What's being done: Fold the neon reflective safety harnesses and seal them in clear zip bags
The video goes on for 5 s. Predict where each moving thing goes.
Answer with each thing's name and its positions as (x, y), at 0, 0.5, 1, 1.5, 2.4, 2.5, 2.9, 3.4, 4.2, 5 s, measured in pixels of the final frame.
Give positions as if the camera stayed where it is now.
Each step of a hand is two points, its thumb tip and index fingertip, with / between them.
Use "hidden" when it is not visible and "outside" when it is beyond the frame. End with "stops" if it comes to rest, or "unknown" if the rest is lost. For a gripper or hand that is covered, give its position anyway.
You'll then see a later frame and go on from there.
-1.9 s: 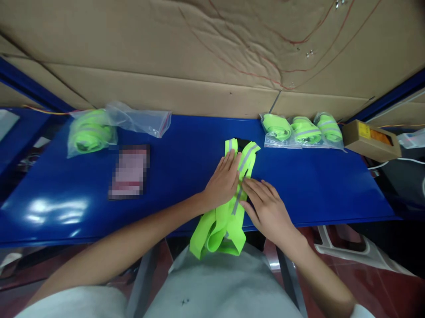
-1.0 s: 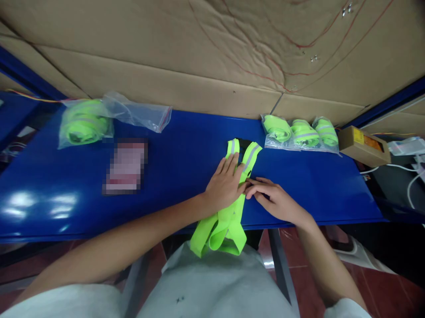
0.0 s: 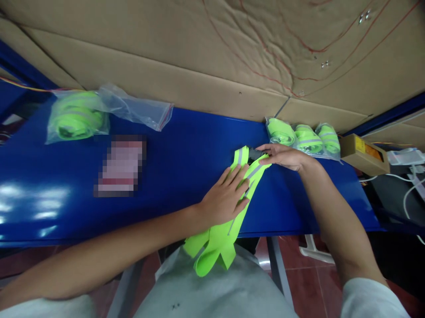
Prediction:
neon reflective safety harness: (229, 212) (236, 202) (235, 202) (230, 206) (228, 210) (229, 210) (233, 203) (232, 208) (235, 207) (231, 211)
left hand: (249, 199)/(250, 182) (255, 194)/(254, 172) (252, 180)/(254, 160) (250, 184)/(253, 163) (250, 196)/(250, 169) (255, 193)/(250, 170) (254, 177)/(251, 155) (253, 184)/(253, 160) (254, 183)/(251, 162) (253, 195)/(249, 171)
right hand: (259, 163)/(255, 154) (257, 151)/(254, 145) (257, 139)/(256, 132) (259, 140)/(256, 131) (252, 140)/(257, 135) (252, 142)/(256, 135) (253, 146)/(251, 137) (253, 141)/(253, 139) (253, 144)/(248, 138) (256, 150)/(251, 141)

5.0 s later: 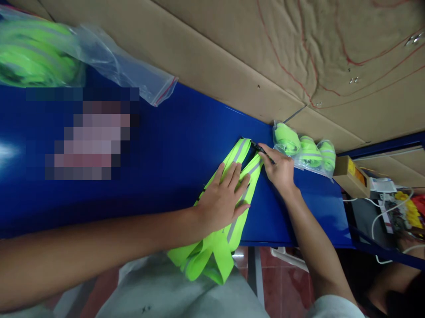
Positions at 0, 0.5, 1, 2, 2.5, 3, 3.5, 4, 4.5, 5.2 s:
neon reflective safety harness: (224, 215) (220, 216) (220, 214) (221, 211) (224, 207) (226, 198) (224, 202) (233, 189) (228, 200) (229, 192)
left hand: (250, 201)/(250, 174) (247, 204)/(247, 177) (246, 202)/(247, 175) (244, 196)/(242, 181) (244, 203)/(246, 175) (240, 187)/(249, 171) (244, 194)/(249, 192) (249, 265)/(268, 234) outside/(240, 305) (238, 259)/(243, 223)
right hand: (261, 154)/(258, 143) (254, 160)/(248, 154) (247, 155)/(249, 151) (237, 161)/(238, 154) (238, 154)/(244, 144) (244, 149)/(234, 135) (239, 168)/(229, 157) (237, 164)/(231, 157) (235, 162)/(229, 152) (235, 160)/(228, 151)

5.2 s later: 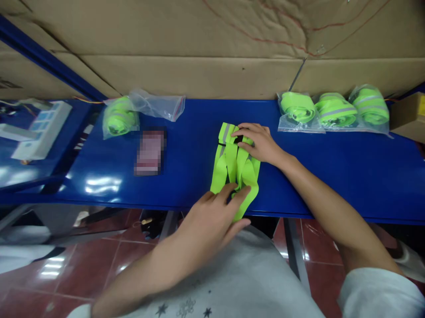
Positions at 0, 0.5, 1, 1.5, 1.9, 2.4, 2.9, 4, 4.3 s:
neon reflective safety harness: (235, 170) (231, 169) (228, 162) (229, 165) (227, 164) (226, 164) (229, 162) (236, 157) (235, 159)
left hand: (248, 221)/(249, 192) (212, 240)/(218, 241) (210, 206)/(206, 191) (204, 237)/(216, 223) (187, 229)/(195, 223) (205, 211)/(208, 187) (214, 222)/(218, 207) (257, 176)/(245, 154) (256, 187)/(248, 166)
right hand: (238, 143)/(232, 137) (238, 140)/(233, 133) (238, 138)/(234, 130) (238, 137)/(234, 131) (239, 138)/(234, 131) (239, 138)/(235, 131) (240, 137)/(236, 129) (245, 136)/(248, 126) (243, 134)/(241, 122)

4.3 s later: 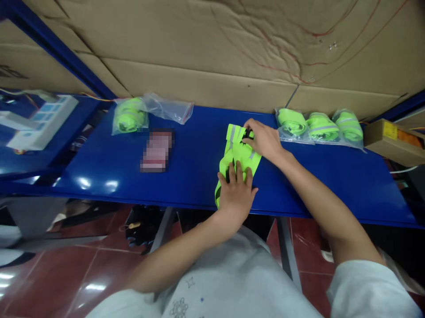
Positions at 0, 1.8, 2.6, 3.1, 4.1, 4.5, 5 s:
neon reflective safety harness: (237, 161) (234, 153) (232, 158) (232, 160) (229, 164) (227, 165) (230, 154)
left hand: (256, 187)/(249, 167) (247, 132)/(255, 133) (220, 153)/(218, 129) (222, 158)/(229, 151) (202, 193)/(201, 196) (199, 192)/(199, 188) (204, 141)/(212, 118)

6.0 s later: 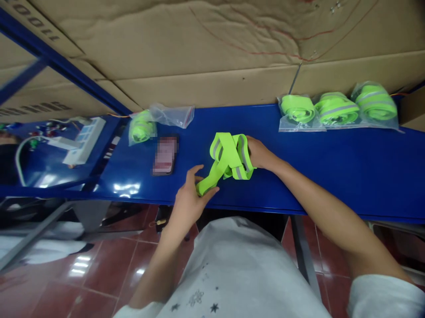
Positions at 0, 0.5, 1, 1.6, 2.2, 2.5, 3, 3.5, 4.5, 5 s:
neon reflective safety harness: (230, 158) (237, 150) (238, 155) (241, 152) (245, 154) (246, 155) (244, 160) (244, 162) (248, 128) (243, 134)
left hand: (217, 187)/(202, 166) (253, 125)/(258, 116) (246, 124)/(241, 135) (256, 158)/(245, 135) (259, 164)/(247, 135) (259, 165)/(247, 137) (259, 167)/(245, 140) (259, 170)/(246, 139) (232, 135)/(237, 135) (234, 139)/(232, 128)
right hand: (233, 157)/(229, 148) (231, 155)/(231, 149) (232, 155)/(235, 153) (249, 147)/(243, 144) (246, 132)/(244, 131) (248, 137)/(244, 127) (238, 146)/(241, 154) (234, 156)/(239, 159) (254, 115)/(249, 126) (248, 120)/(243, 133)

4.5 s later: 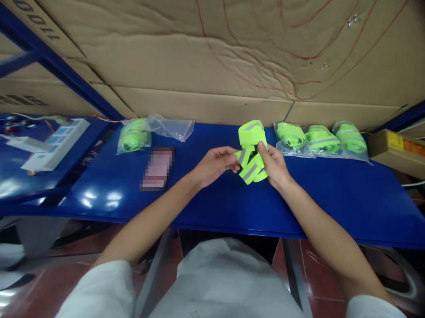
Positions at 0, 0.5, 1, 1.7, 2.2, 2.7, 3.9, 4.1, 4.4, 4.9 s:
neon reflective safety harness: (252, 152) (246, 156) (239, 159) (250, 153) (243, 160) (248, 156) (231, 150) (232, 149) (226, 146) (229, 139)
clear zip bag: (171, 127) (171, 127) (171, 127) (164, 125) (219, 133) (231, 118) (219, 130) (222, 134) (216, 133) (228, 139)
left hand: (239, 159)/(241, 157) (239, 161)/(235, 149) (241, 163)/(240, 155) (194, 135)/(189, 125) (225, 144)/(225, 143) (238, 157)/(238, 154) (234, 151)/(237, 144) (238, 156)/(240, 149) (233, 150)/(232, 144) (241, 157)/(245, 149)
right hand: (259, 141)/(251, 149) (252, 145)/(244, 154) (242, 156)/(238, 153) (252, 147)/(250, 150) (245, 151)/(241, 156) (248, 149)/(245, 150) (243, 157)/(245, 152) (245, 156)/(258, 150) (240, 158)/(247, 149) (241, 158)/(243, 156)

